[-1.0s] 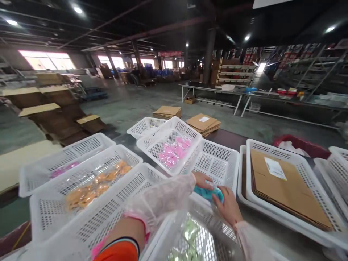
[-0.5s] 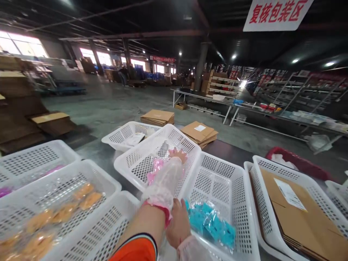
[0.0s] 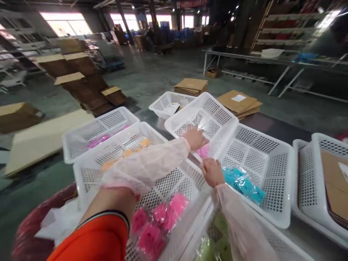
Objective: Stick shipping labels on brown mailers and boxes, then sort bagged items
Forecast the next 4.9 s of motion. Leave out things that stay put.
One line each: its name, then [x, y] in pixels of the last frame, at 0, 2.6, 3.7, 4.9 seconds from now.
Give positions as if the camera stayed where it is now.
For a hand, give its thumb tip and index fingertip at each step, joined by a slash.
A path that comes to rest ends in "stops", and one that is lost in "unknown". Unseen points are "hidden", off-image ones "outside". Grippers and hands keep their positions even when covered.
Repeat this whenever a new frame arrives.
bagged purple item: hidden [101, 124] [118, 139] [98, 116]
bagged purple item: hidden hidden [136, 149] [147, 155]
bagged purple item: hidden hidden [145, 154] [153, 161]
bunch of bagged light pink items: [202, 149] hidden [194, 143] [194, 143]
left hand: [207, 144]/[202, 145] [96, 127]/[104, 123] [97, 134]/[104, 135] [96, 116]/[90, 119]
right hand: [201, 165]/[199, 157] [106, 132]/[110, 131] [110, 140]/[122, 143] [124, 146]/[132, 149]

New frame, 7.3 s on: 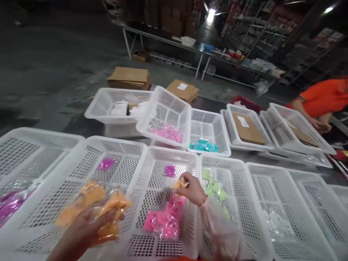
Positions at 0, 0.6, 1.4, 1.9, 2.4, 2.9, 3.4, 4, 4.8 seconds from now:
bagged orange item: [179, 186] [209, 226] [215, 181] stops
bagged orange item: hidden [191, 204] [257, 187] [262, 194] stops
bagged orange item: hidden [180, 213] [221, 212] [287, 193] [298, 198] stops
bagged orange item: hidden [205, 226] [269, 238] [289, 243] outside outside outside [345, 212] [344, 211]
right hand: [175, 190]/[180, 183] [215, 214]/[217, 211] [282, 203]/[279, 194] [333, 210]/[330, 207] outside outside outside unknown

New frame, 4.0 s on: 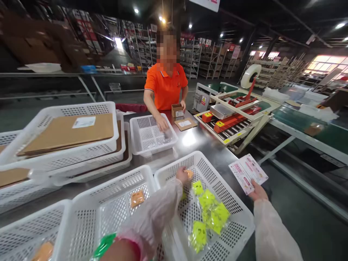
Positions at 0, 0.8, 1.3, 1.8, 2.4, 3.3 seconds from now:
bagged neon yellow item: [197, 188] [197, 188] [197, 188] [197, 188] [183, 214] [160, 186]
bunch of bagged neon yellow items: [212, 214] [212, 214] [212, 214] [205, 216] [203, 225] [134, 257]

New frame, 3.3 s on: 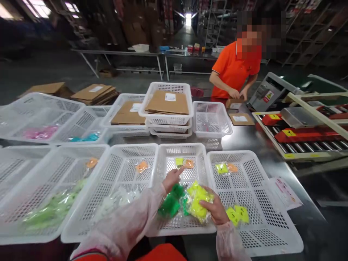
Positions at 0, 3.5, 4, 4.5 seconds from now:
bunch of bagged neon yellow items: [199, 201] hidden hidden outside
left hand: [188, 167]/[187, 175] outside outside unknown

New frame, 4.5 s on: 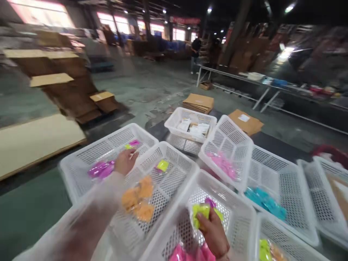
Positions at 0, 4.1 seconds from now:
bunch of bagged neon yellow items: [201, 215] outside
right hand: [199, 214]/[199, 208] outside

